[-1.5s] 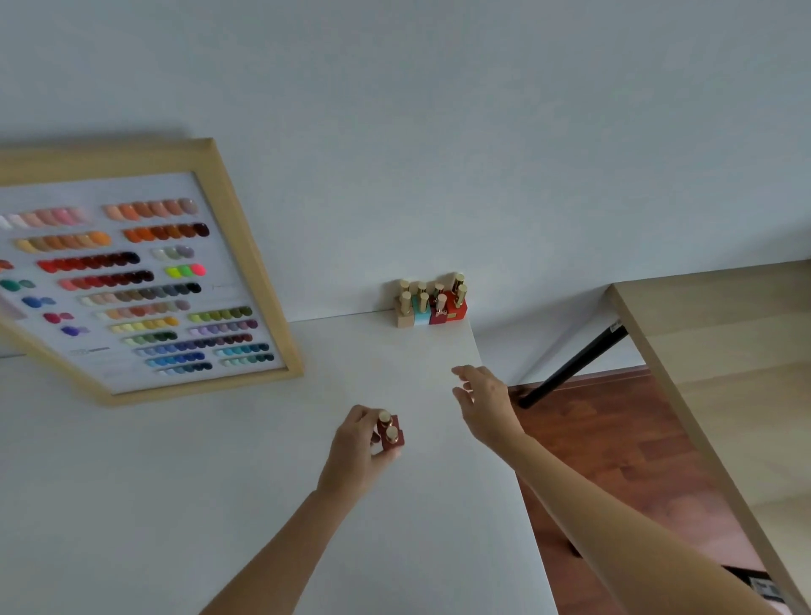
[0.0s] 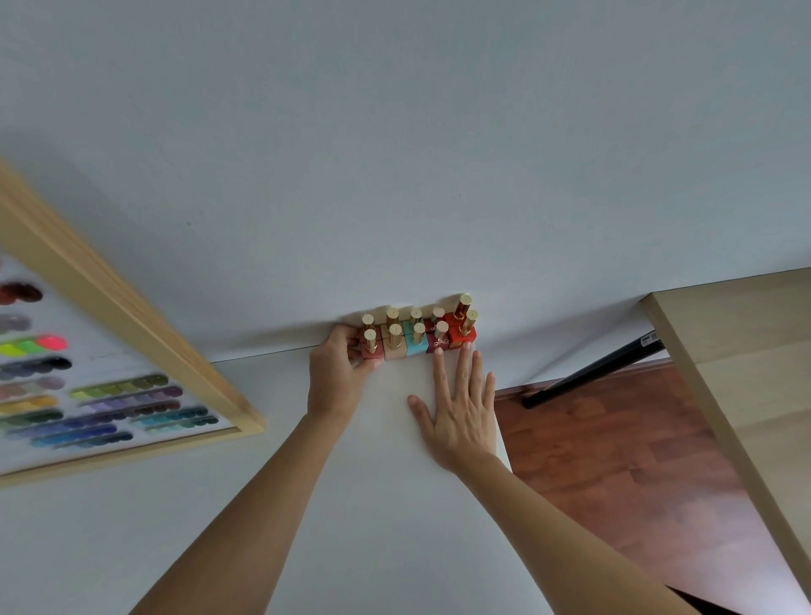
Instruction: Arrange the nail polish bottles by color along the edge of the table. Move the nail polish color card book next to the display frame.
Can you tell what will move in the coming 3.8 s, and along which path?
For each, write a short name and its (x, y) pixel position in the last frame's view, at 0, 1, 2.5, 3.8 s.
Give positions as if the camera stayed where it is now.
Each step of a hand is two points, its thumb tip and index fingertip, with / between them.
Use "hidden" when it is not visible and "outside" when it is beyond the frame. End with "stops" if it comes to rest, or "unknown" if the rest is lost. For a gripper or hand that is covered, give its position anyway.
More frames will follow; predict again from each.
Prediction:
right hand: (416, 392)/(445, 349) (421, 391)/(453, 351) outside outside

